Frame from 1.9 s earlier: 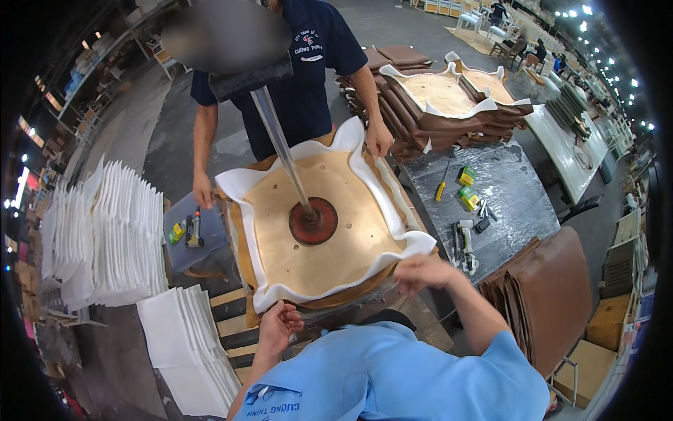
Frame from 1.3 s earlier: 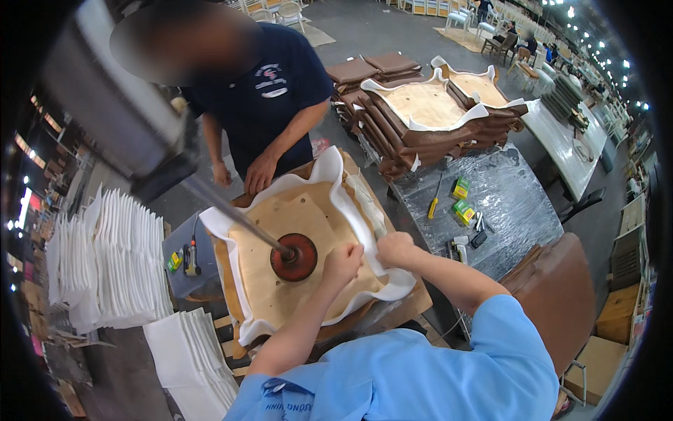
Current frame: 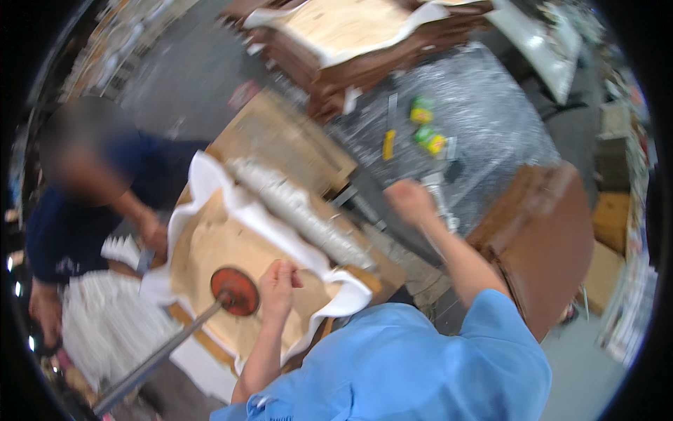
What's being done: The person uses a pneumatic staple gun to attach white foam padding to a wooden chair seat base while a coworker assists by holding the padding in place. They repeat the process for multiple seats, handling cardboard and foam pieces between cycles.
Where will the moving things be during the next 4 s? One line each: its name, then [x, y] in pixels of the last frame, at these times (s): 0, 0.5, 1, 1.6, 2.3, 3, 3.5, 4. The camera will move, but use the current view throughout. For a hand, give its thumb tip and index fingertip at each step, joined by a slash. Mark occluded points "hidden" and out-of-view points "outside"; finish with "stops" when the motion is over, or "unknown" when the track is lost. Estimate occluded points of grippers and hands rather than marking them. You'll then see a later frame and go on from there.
grey pneumatic staple gun: [439, 202] [440, 199] [444, 207] [396, 312] [351, 296] [339, 288] stops
left hand: [283, 260]/[294, 271] [316, 367]/[310, 358] [332, 352]/[319, 333] [321, 305]/[314, 300] [318, 294]/[312, 292] stops
right hand: [393, 195]/[392, 197] [433, 192]/[443, 182] [434, 211]/[447, 194] [380, 331]/[382, 313] [337, 318]/[340, 306] [321, 310]/[329, 299] stops

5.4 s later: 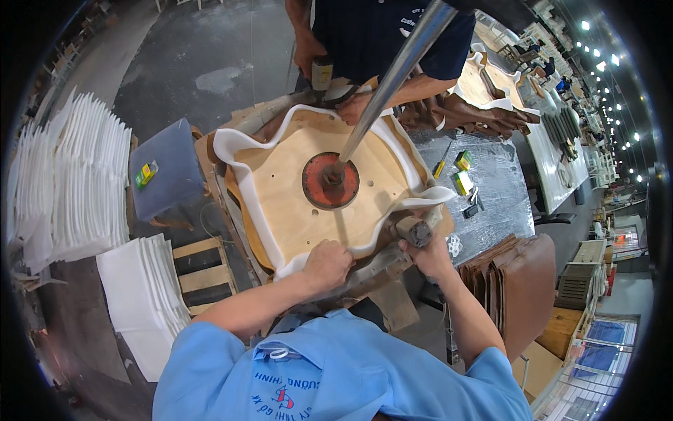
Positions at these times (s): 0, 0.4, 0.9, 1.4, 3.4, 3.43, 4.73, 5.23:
grey pneumatic staple gun: [414, 234] [410, 258] [382, 260] [378, 256] [414, 214] [414, 212] [408, 222] [409, 222]
left hand: [352, 263]/[344, 263] [349, 258]/[342, 257] [352, 253]/[347, 252] [355, 256]/[351, 254] [391, 225]/[383, 223] [391, 226]/[383, 224] [385, 228]/[380, 226] [380, 239]/[372, 232]
right hand: [399, 245]/[407, 222] [396, 267]/[400, 251] [366, 269]/[373, 262] [364, 265]/[371, 253] [405, 226]/[407, 213] [405, 226]/[407, 215] [401, 238]/[402, 226] [400, 235]/[402, 224]

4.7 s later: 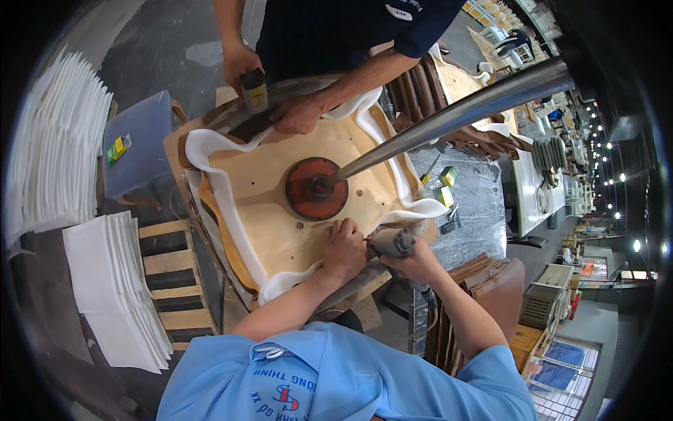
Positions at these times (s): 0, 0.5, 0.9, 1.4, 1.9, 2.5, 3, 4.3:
grey pneumatic staple gun: [391, 244] [392, 245] [390, 251] [385, 247] [382, 257] [385, 253] [377, 255] [368, 260]
left hand: [365, 245]/[360, 242] [358, 256]/[351, 247] [359, 250]/[356, 247] [359, 249]/[355, 247] [353, 250]/[349, 248] [349, 253]/[345, 251] [349, 251]/[347, 249] [337, 245]/[337, 243]
right hand: [382, 260]/[384, 247] [382, 258]/[385, 245] [380, 267]/[383, 253] [372, 259]/[378, 240] [372, 271]/[375, 257] [372, 265]/[375, 253] [365, 266]/[369, 250] [353, 270]/[358, 261]

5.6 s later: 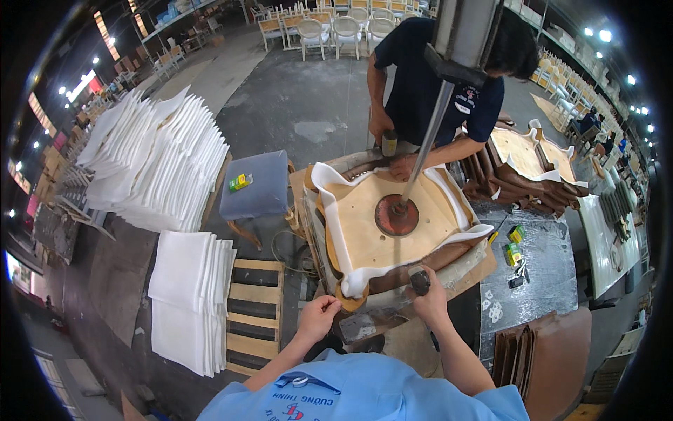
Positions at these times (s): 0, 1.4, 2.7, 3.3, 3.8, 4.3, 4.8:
grey pneumatic staple gun: [420, 282] [424, 279] [394, 333] [450, 311] [449, 310] [445, 309] [452, 305]
left hand: [339, 303]/[339, 304] [350, 283]/[354, 280] [363, 290]/[372, 274] [371, 289]/[368, 281] [427, 294]/[420, 289] [420, 291]/[414, 286] [424, 287]/[418, 286]
right hand: [407, 291]/[422, 266] [414, 285]/[431, 265] [376, 339]/[395, 316] [436, 310]/[454, 297] stops

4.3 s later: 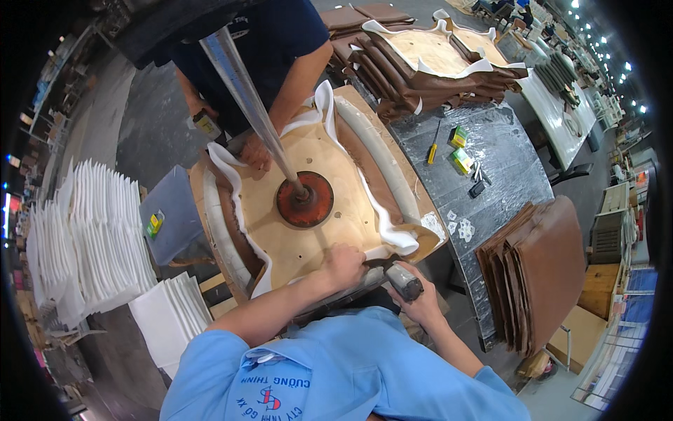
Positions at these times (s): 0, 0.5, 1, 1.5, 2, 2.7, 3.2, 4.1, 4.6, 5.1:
grey pneumatic staple gun: [402, 282] [408, 275] [403, 266] [396, 245] [394, 237] [386, 272] [387, 276] [360, 281] [348, 276] [370, 284]
left hand: [367, 268]/[358, 264] [368, 263]/[362, 263] [373, 258]/[368, 258] [377, 249]/[372, 250] [378, 247]/[373, 249] [323, 292]/[320, 282] [316, 292]/[310, 290] [329, 276]/[323, 280] [332, 278]/[327, 279] [340, 268]/[332, 259]
right hand: [390, 290]/[399, 263] [394, 288]/[401, 259] [394, 280]/[397, 261] [386, 255]/[389, 249] [382, 246]/[388, 242] [374, 287]/[377, 255] [374, 285]/[384, 255] [344, 291]/[354, 272] [333, 285]/[341, 269] [353, 290]/[365, 265]

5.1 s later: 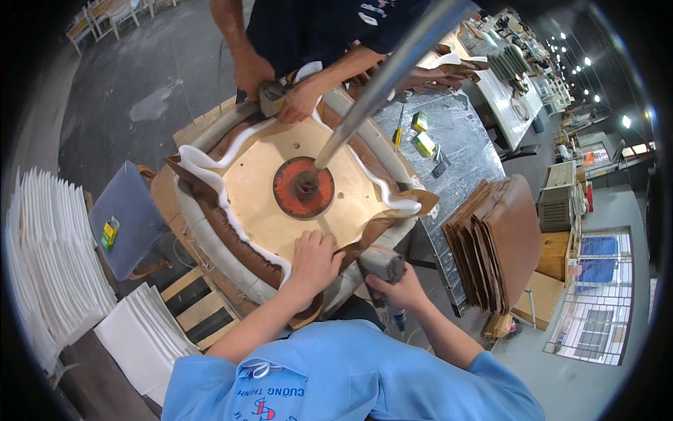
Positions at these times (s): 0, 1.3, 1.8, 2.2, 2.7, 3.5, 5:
grey pneumatic staple gun: [381, 266] [390, 212] [387, 219] [386, 216] [382, 222] [378, 227] [371, 239]
left hand: [342, 255]/[332, 248] [361, 225]/[356, 224] [363, 228]/[358, 228] [359, 233]/[357, 229] [361, 232]/[357, 231] [357, 235]/[353, 232] [348, 245]/[345, 242]
right hand: [367, 275]/[370, 249] [378, 227]/[382, 218] [378, 235]/[380, 226] [376, 233]/[378, 223] [373, 238]/[376, 225] [370, 243]/[374, 234] [361, 255]/[366, 247]

